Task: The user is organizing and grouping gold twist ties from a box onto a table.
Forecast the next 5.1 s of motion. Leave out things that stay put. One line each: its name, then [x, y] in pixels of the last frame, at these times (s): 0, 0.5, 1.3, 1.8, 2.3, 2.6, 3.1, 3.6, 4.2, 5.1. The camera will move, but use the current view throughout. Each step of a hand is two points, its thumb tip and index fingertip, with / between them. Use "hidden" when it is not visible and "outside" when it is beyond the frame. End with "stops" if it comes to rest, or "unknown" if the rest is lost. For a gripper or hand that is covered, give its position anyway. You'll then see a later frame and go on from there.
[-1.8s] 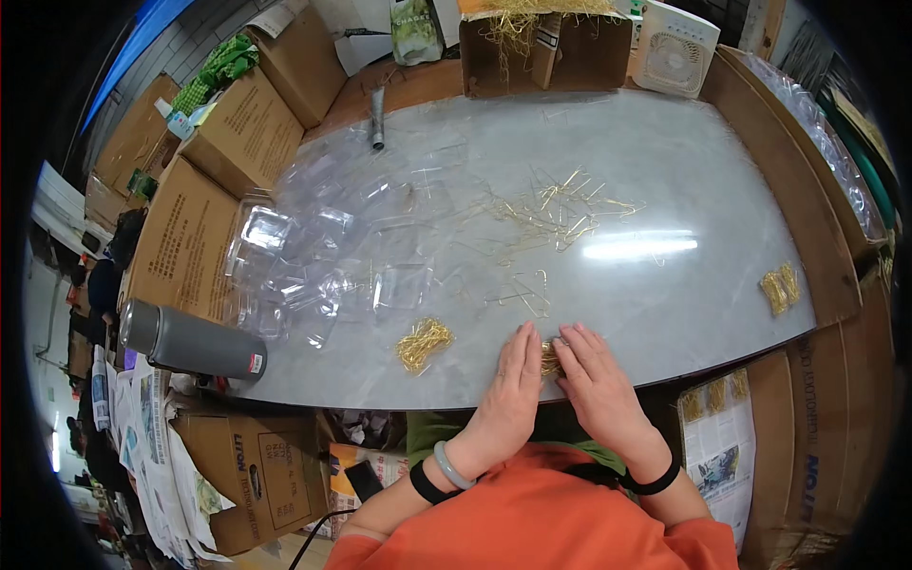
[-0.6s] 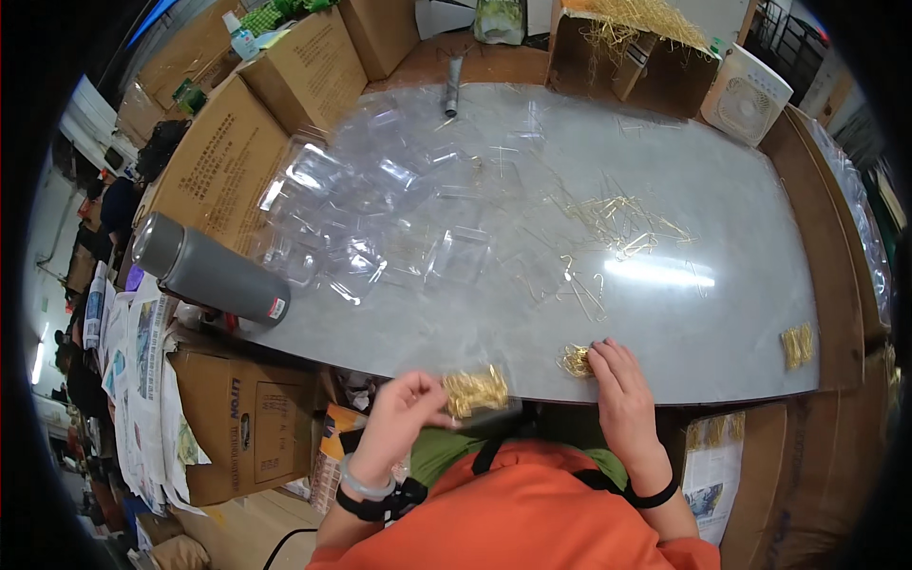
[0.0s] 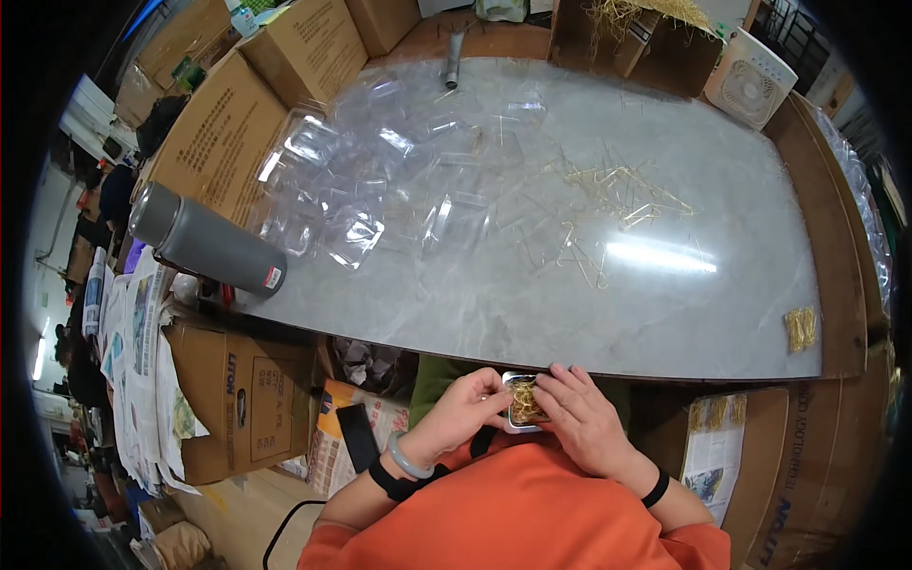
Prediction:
clear plastic box of gold ties: [529, 402] [537, 326] [544, 329] [566, 329] [567, 333] [569, 333] [569, 338] [562, 339] [569, 343] [565, 334]
left hand: [512, 394]/[511, 396] [512, 332]/[508, 311] [524, 348]/[527, 303] [559, 353]/[559, 308] [555, 352]/[558, 309] [557, 353]/[559, 309] [557, 355]/[557, 309] [554, 359]/[560, 312] [557, 360]/[563, 320] [555, 351]/[554, 310]
right hand: [551, 417]/[539, 389] [556, 333]/[553, 313] [565, 337]/[557, 308] [581, 366]/[581, 331] [597, 330]/[605, 304] [597, 335]/[606, 310] [598, 332]/[601, 317] [575, 340]/[582, 318] [583, 316]/[582, 305] [589, 316]/[592, 285]

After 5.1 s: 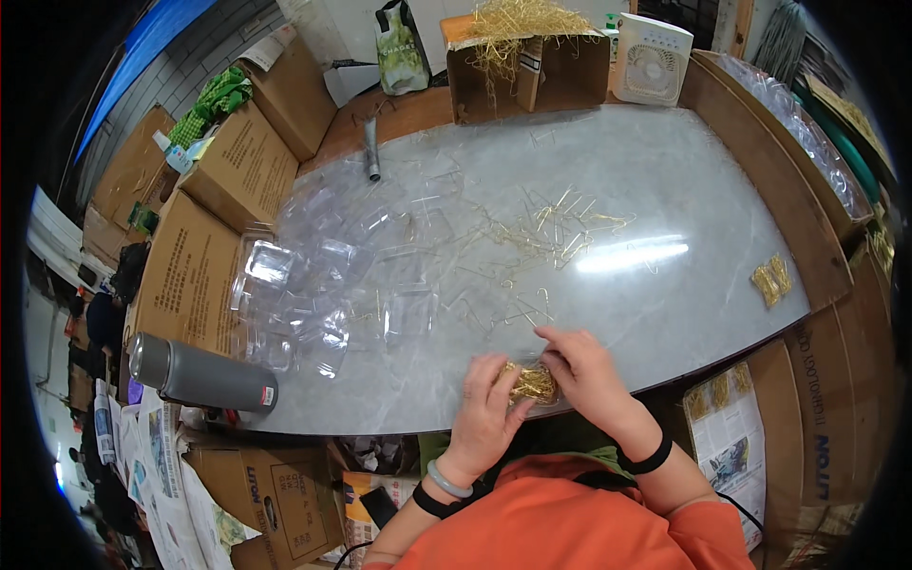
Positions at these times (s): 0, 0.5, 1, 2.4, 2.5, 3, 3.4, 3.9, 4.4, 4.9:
clear plastic box of gold ties: [532, 382] [551, 372] [546, 375] [563, 366] [570, 363] [568, 365] [560, 366] [581, 361] [577, 369] [587, 369]
left hand: [529, 399]/[514, 365] [561, 403]/[534, 358] [556, 401]/[532, 358] [553, 389]/[533, 346] [559, 389]/[536, 343] [566, 400]/[537, 336] [558, 407]/[527, 339] [575, 408]/[573, 357] [568, 387]/[569, 355] [563, 390]/[573, 357]
right hand: [550, 358]/[544, 330] [576, 392]/[581, 371] [568, 380]/[569, 347] [553, 393]/[568, 334] [570, 399]/[577, 332] [568, 392]/[582, 339] [553, 370]/[569, 329] [588, 371]/[589, 324] [586, 349]/[583, 323] [604, 352]/[611, 315]

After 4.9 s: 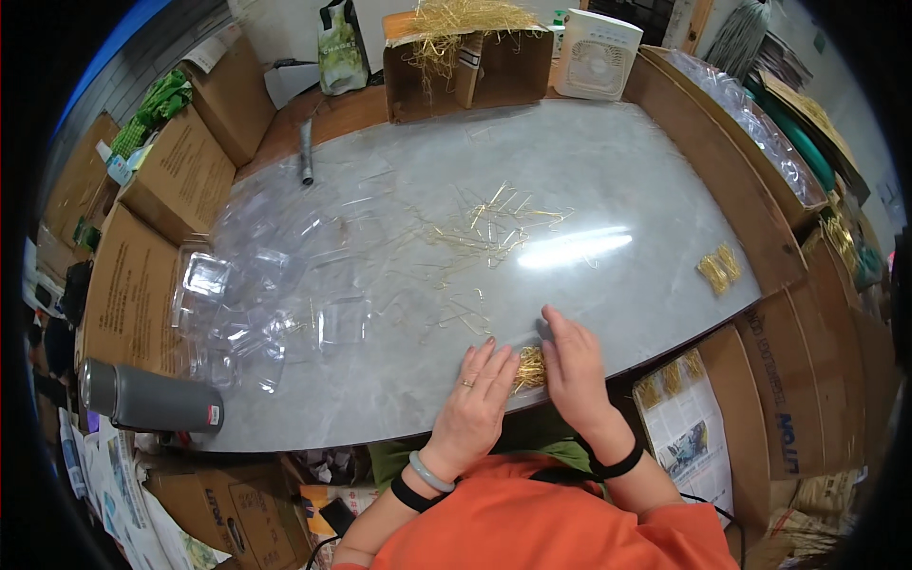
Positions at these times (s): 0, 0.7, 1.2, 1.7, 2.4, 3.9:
clear plastic box of gold ties: [529, 369] [526, 368] [526, 368] [528, 367] [530, 362] [556, 351]
left hand: [506, 391]/[513, 357] [503, 389]/[509, 356] [503, 386]/[511, 356] [504, 386]/[510, 351] [514, 388]/[503, 341] [527, 390]/[529, 340]
right hand: [545, 350]/[550, 312] [545, 349]/[542, 319] [537, 345]/[537, 322] [542, 338]/[545, 314] [561, 343]/[562, 323] [580, 363]/[576, 345]

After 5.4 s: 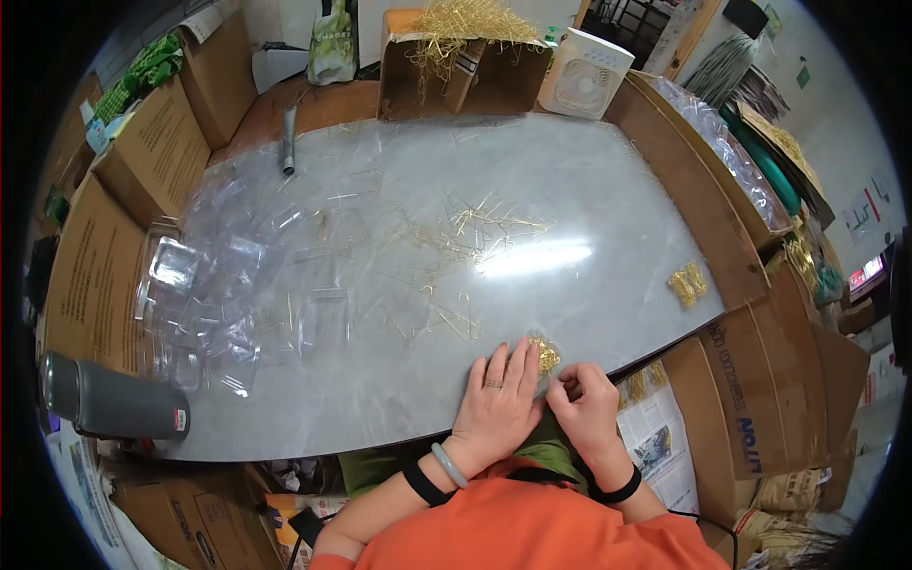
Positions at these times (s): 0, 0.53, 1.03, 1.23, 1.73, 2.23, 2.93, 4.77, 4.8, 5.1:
clear plastic box of gold ties: [539, 356] [543, 358] [544, 358] [542, 359] [541, 360] [525, 373] [665, 301] stops
empty clear plastic box: [406, 309] [406, 309] [406, 309] [406, 309] [406, 309] [406, 309] hidden [405, 398] [406, 400] [412, 401]
left hand: [536, 397]/[531, 349] [539, 400]/[530, 349] [533, 403]/[533, 351] [531, 403]/[534, 351] [533, 394]/[528, 349] [515, 398]/[504, 338] [491, 394]/[488, 342] [394, 371]/[384, 366] [394, 372]/[384, 371] [397, 380]/[389, 392]
right hand: [553, 380]/[559, 378] [564, 377]/[563, 390] [545, 386]/[545, 387] [544, 389]/[547, 381] [546, 381]/[553, 338] [521, 396]/[533, 344] [645, 307]/[678, 305] [447, 380]/[440, 374] [450, 382]/[442, 376] [430, 389]/[433, 379]

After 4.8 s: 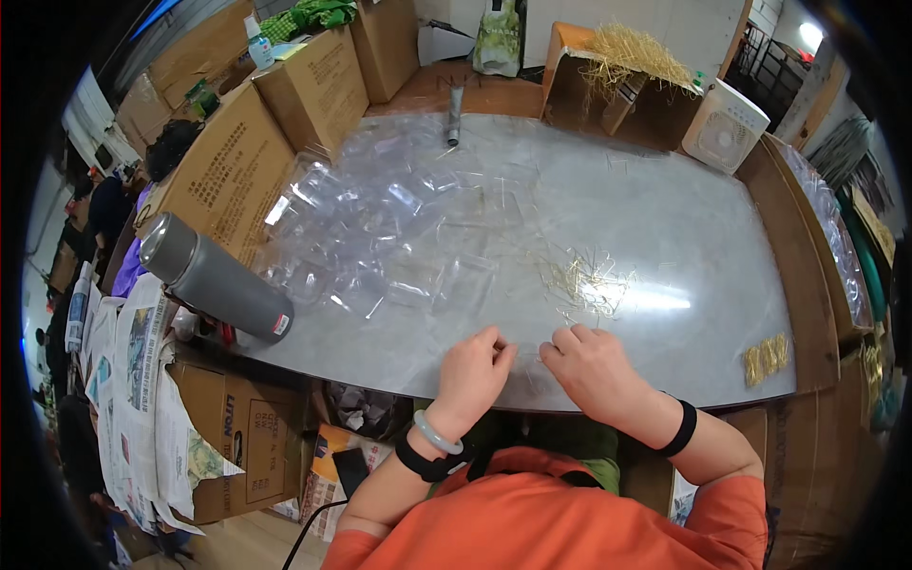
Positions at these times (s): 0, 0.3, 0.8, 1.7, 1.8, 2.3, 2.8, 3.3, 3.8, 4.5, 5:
loose pile of gold ties: [584, 282] [584, 282] [584, 282] [573, 279] [559, 294] [580, 317] [580, 317] [580, 317] [601, 345] [612, 360] [616, 363]
empty clear plastic box: [524, 370] [531, 372] [538, 370] [478, 346] [447, 334] stops
left hand: [512, 347]/[502, 343] [513, 355]/[502, 363] [506, 361]/[495, 370] [501, 392]/[501, 371] [522, 392]/[521, 365] [560, 385]/[550, 335] [561, 385]/[545, 329] [558, 386]/[536, 322] [575, 408]/[555, 324] [570, 400]/[571, 333] [566, 382]/[563, 322]
right hand: [560, 371]/[557, 363] [544, 370]/[548, 362] [577, 373]/[582, 370] [569, 352]/[573, 296] [573, 349]/[568, 308] [527, 259]/[537, 249] [680, 283]/[671, 262] [621, 337]/[571, 286] [602, 378]/[593, 348] [583, 395]/[583, 356] [580, 392]/[579, 340]

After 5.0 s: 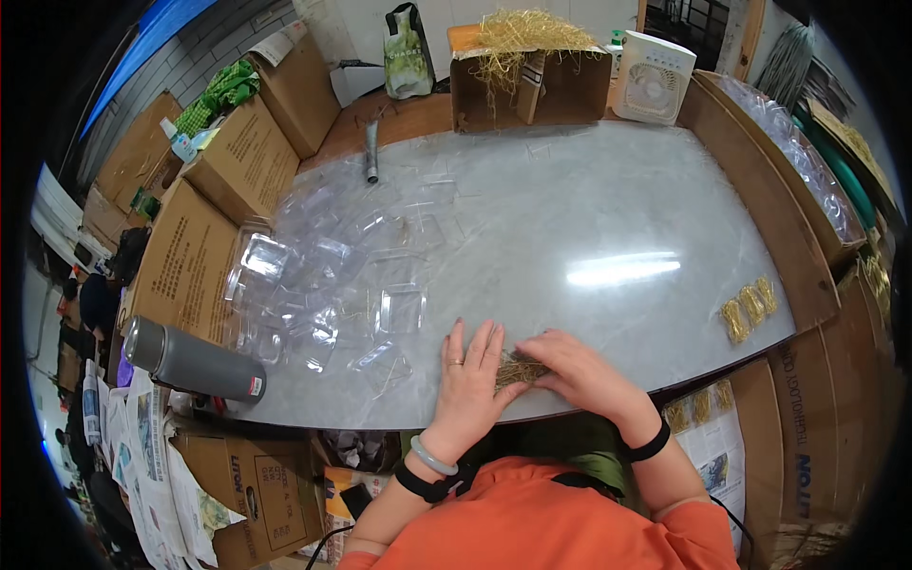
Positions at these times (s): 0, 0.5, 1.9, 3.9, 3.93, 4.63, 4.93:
loose pile of gold ties: [519, 372] [549, 371] [537, 363] [547, 365] [547, 365] [511, 381] [499, 373]
left hand: [522, 387]/[499, 330] [542, 389]/[534, 347] [535, 394]/[523, 335] [528, 396]/[528, 341] [527, 396]/[527, 340] [508, 396]/[500, 322] [495, 402]/[481, 346]
right hand: [535, 395]/[519, 344] [557, 374]/[544, 343] [539, 381]/[534, 344] [564, 383]/[541, 342] [563, 382]/[541, 340] [527, 399]/[514, 348] [534, 390]/[528, 351]

